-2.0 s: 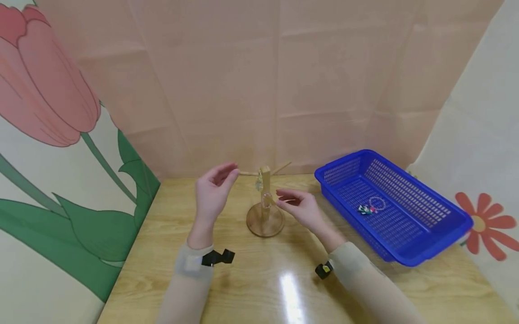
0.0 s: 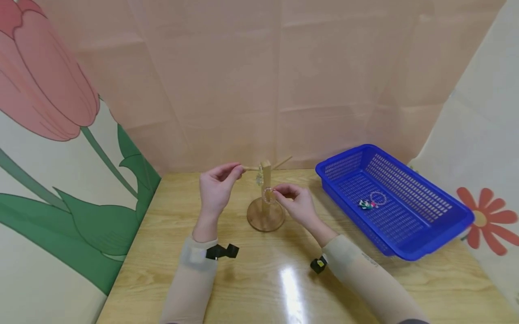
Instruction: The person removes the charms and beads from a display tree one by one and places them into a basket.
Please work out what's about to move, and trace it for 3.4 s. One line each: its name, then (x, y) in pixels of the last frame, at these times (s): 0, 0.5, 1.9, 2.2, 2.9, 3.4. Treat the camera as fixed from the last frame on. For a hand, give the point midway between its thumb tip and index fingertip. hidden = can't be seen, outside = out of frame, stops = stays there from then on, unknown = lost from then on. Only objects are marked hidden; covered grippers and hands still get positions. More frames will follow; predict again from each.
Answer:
pale pink beaded charm bracelet: (269, 195) (272, 198) (278, 202) (281, 202) (293, 194) (306, 174)
right hand: (284, 193) (286, 191) (292, 196) (294, 196) (304, 188) (319, 167)

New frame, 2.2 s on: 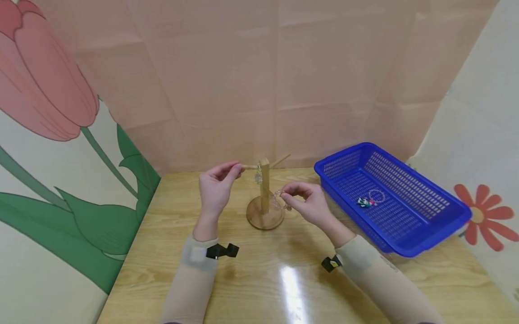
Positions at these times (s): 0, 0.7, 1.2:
pale pink beaded charm bracelet: (280, 200) (292, 192) (304, 172)
right hand: (293, 194) (303, 186) (317, 165)

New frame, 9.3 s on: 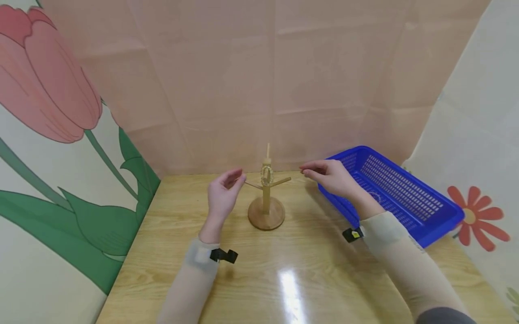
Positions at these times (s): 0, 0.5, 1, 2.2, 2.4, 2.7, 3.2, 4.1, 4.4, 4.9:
pale yellow-green beaded bracelet: (267, 175) (267, 175) (267, 175) (267, 175) (268, 174) (268, 174) (268, 173) (271, 176) (273, 178) (278, 186)
left hand: (253, 174) (255, 179) (257, 180) stops
right hand: (312, 170) (305, 171) (302, 170) (284, 172) (282, 172) (281, 172) (282, 171) (284, 170) (285, 174) (291, 179)

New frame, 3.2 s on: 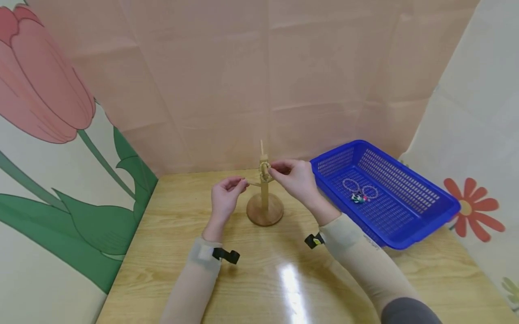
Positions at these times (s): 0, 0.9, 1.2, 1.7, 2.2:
pale yellow-green beaded bracelet: (264, 170) (267, 173) (269, 175) (275, 182) (295, 171)
right hand: (278, 168) (280, 167) (281, 170) (287, 176) (307, 163)

